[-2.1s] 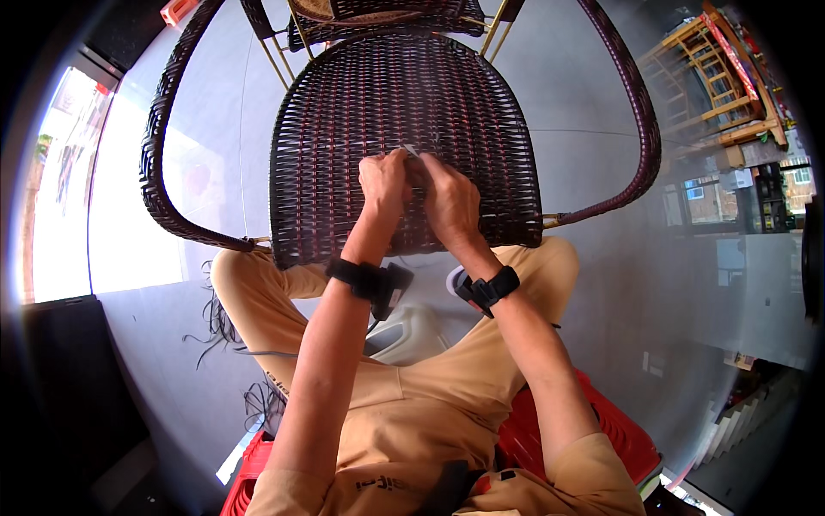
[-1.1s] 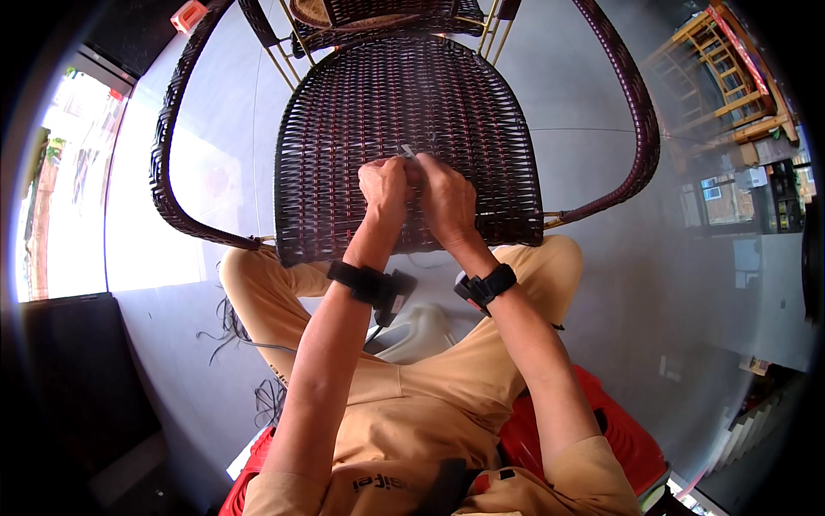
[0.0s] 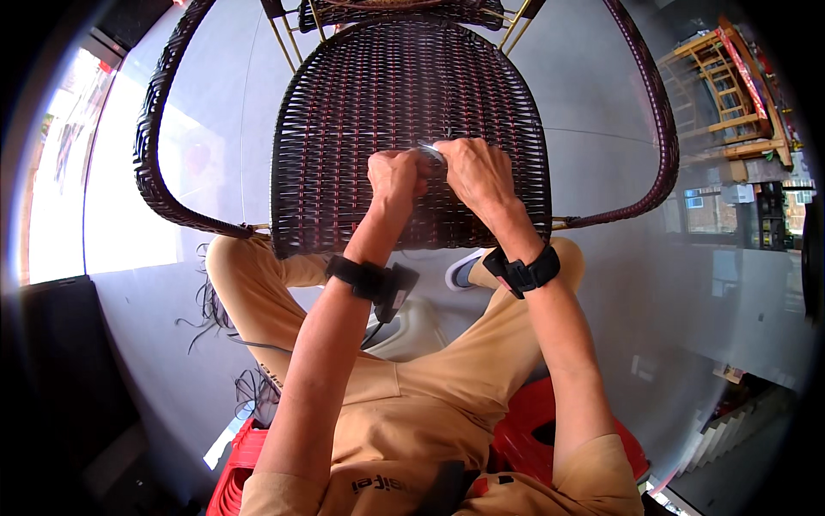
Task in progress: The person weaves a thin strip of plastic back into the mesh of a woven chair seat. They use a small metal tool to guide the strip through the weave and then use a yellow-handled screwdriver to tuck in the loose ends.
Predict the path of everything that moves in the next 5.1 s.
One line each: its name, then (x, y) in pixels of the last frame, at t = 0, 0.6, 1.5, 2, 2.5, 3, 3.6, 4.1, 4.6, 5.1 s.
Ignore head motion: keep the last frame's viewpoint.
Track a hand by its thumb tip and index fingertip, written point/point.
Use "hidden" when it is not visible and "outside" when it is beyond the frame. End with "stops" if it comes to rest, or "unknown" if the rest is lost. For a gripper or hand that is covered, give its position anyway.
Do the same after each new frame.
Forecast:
left hand: (416, 151)/(424, 160) (416, 148)/(425, 159) (417, 150)/(426, 160) (415, 144)/(425, 155) (418, 145)/(425, 157) (419, 152)/(424, 160) (420, 149)/(427, 161) (418, 150)/(424, 161) (404, 148)/(401, 162) (396, 164)/(410, 134)
right hand: (454, 150)/(442, 146) (450, 150)/(435, 143) (447, 167)/(438, 144) (445, 170)/(438, 146) (464, 163)/(457, 166) (450, 143)/(442, 136) (455, 145)/(443, 144) (435, 161)/(436, 150) (439, 157)/(431, 137) (444, 162)/(433, 139)

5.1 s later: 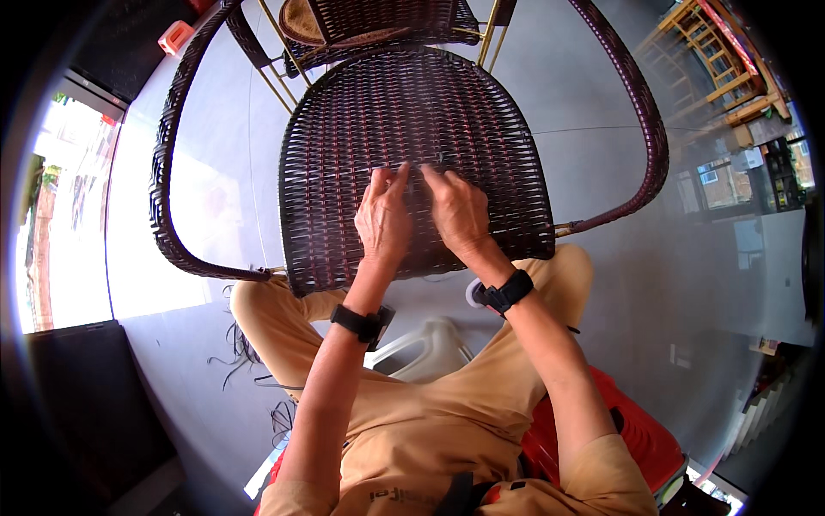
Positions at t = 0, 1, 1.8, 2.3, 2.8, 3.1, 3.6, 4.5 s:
left hand: (395, 196)/(404, 166) (403, 190)/(402, 201) (411, 185)/(415, 194) (414, 183)/(417, 190) stops
right hand: (440, 188)/(426, 167) (438, 185)/(425, 163) (436, 187)/(427, 166) (434, 186)/(427, 164) (441, 182)/(434, 172) (447, 167)/(440, 167) (439, 158)/(437, 162) (439, 169)/(431, 166)

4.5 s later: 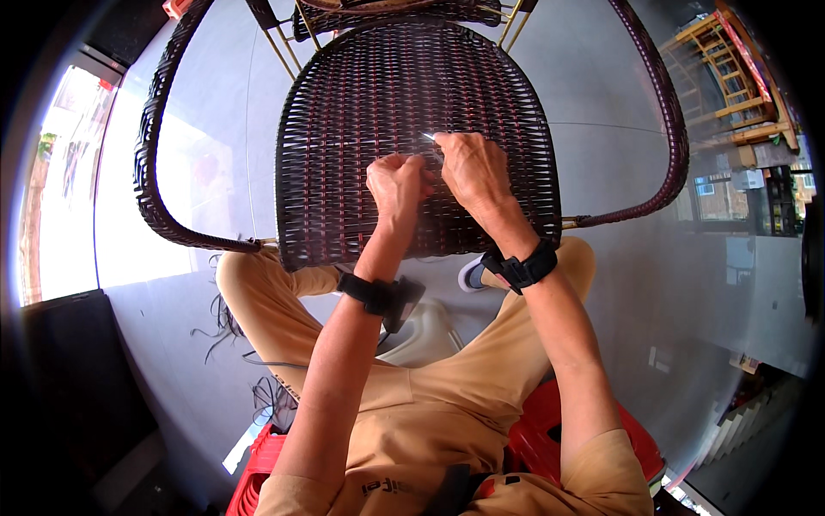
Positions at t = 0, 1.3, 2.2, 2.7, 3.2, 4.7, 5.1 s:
left hand: (418, 156)/(425, 165) (399, 160)/(410, 130) (409, 168)/(406, 174) (421, 164)/(425, 174) (420, 165)/(425, 172) (420, 157)/(424, 166) (419, 157)/(424, 167)
right hand: (449, 147)/(441, 144) (445, 160)/(434, 134) (444, 153)/(436, 135) (444, 152)/(436, 136) (443, 152)/(436, 136) (449, 130)/(443, 128) (439, 145)/(440, 147)

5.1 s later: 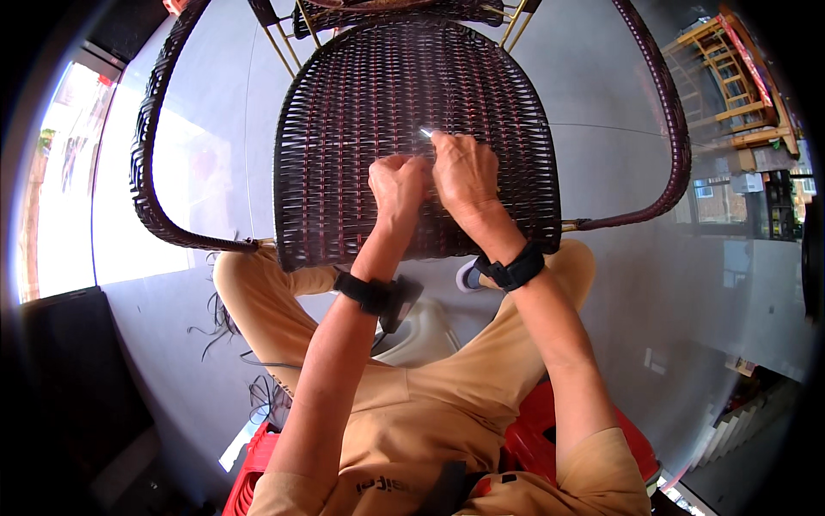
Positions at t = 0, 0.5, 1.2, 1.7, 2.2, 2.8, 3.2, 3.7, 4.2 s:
left hand: (418, 157)/(423, 167) (416, 153)/(418, 166) (400, 159)/(410, 122) (408, 152)/(413, 124) (407, 155)/(415, 130) (421, 169)/(407, 173) (414, 165)/(411, 173) (408, 152)/(402, 132) (403, 148)/(406, 120)
right hand: (439, 146)/(440, 148) (440, 152)/(435, 130) (441, 153)/(435, 129) (440, 153)/(435, 134) (441, 150)/(435, 130) (442, 148)/(435, 131) (440, 151)/(434, 131) (443, 149)/(435, 131) (454, 130)/(443, 125)

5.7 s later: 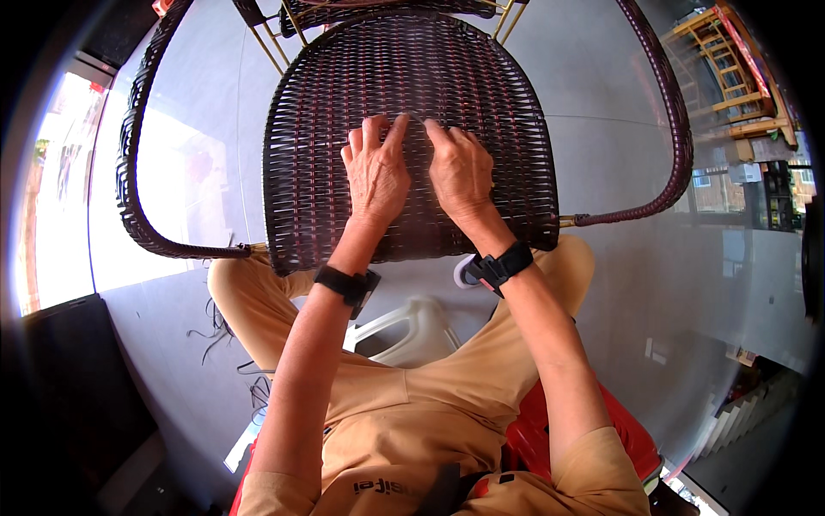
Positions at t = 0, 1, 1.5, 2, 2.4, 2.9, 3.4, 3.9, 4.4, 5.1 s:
yellow-handled metal tool: (424, 121) (423, 123) (423, 122) (418, 121) (419, 122) (418, 122) (432, 130) (458, 128) stops
thin dark plastic strip: hidden hidden (413, 154) (409, 148) (408, 146) (406, 138) (392, 111) (396, 107) (394, 101) (398, 82)
left hand: (393, 145)/(403, 116) (399, 146)/(404, 116) (418, 166)/(402, 171) (407, 164)/(401, 170) (407, 160)/(402, 167) (405, 149)/(399, 159) (381, 104)/(383, 88) (398, 110)/(400, 100) (393, 100)/(393, 95) (390, 55)/(398, 62)
right hand: (438, 141)/(431, 121) (441, 142)/(430, 121) (435, 135)/(431, 123) (430, 138)/(426, 123) (432, 138)/(427, 121) (432, 138)/(427, 121) (445, 140)/(437, 129) (474, 151)/(471, 134) stops

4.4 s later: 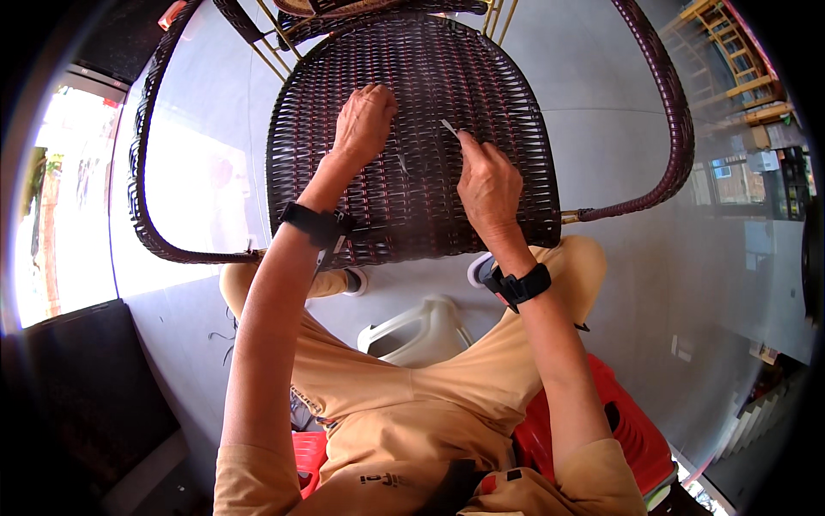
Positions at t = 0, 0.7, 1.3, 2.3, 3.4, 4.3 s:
dark woven armchair: (410, 132) (410, 132) (410, 132) (410, 132) (407, 143) (393, 203)
yellow-handled metal tool: (452, 130) (455, 131) (454, 131) (452, 130) (656, 219) (606, 304)
thin dark plastic strip: (391, 106) (393, 86) (391, 92) (379, 79) hidden hidden
left hand: (389, 105)/(389, 100) (381, 62)/(392, 67) (380, 72)/(396, 75) (368, 54)/(378, 52) (163, 218)/(134, 206) (182, 283)/(192, 289)
right hand: (469, 153)/(464, 132) (471, 154)/(465, 133) (472, 155)/(466, 134) (468, 152)/(463, 133) (651, 166)/(654, 165) (617, 250)/(626, 256)

